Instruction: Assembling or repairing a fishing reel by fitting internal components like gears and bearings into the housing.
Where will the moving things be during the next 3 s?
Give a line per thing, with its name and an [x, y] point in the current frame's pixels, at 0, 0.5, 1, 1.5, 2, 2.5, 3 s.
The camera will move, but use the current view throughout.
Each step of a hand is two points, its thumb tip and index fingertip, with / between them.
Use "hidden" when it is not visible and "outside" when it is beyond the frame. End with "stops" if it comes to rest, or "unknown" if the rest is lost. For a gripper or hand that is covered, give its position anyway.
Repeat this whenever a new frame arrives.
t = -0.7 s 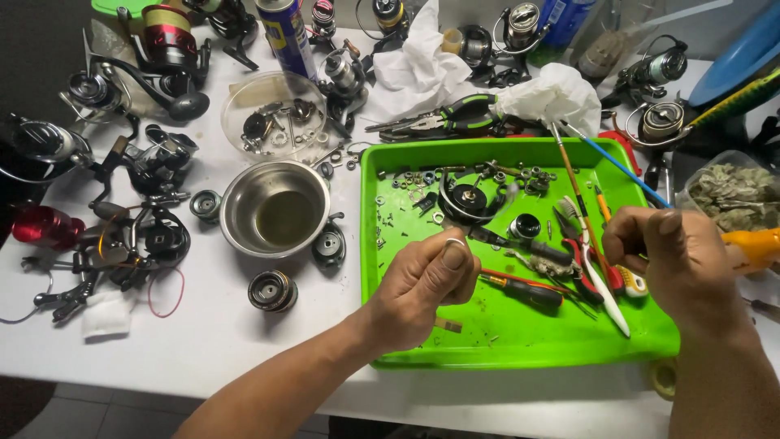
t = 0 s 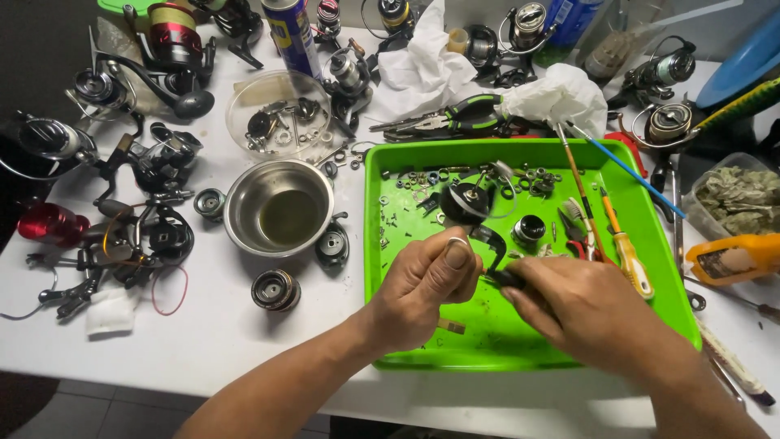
black spinning fishing reel without spool: [469, 205] [483, 217] [477, 221] [462, 207] [464, 208] [473, 210] [483, 219]
left hand: [465, 258]/[454, 288] [475, 269]/[466, 304] [470, 271]/[458, 306] [460, 262]/[451, 294] [463, 263]/[453, 294] [471, 263]/[461, 298] [480, 276]/[468, 309]
right hand: [510, 302]/[508, 278] [542, 270]/[546, 260] [542, 330]/[557, 313] [558, 326]/[580, 329] [578, 285]/[569, 278] [544, 303]/[554, 316] [582, 251]/[564, 279]

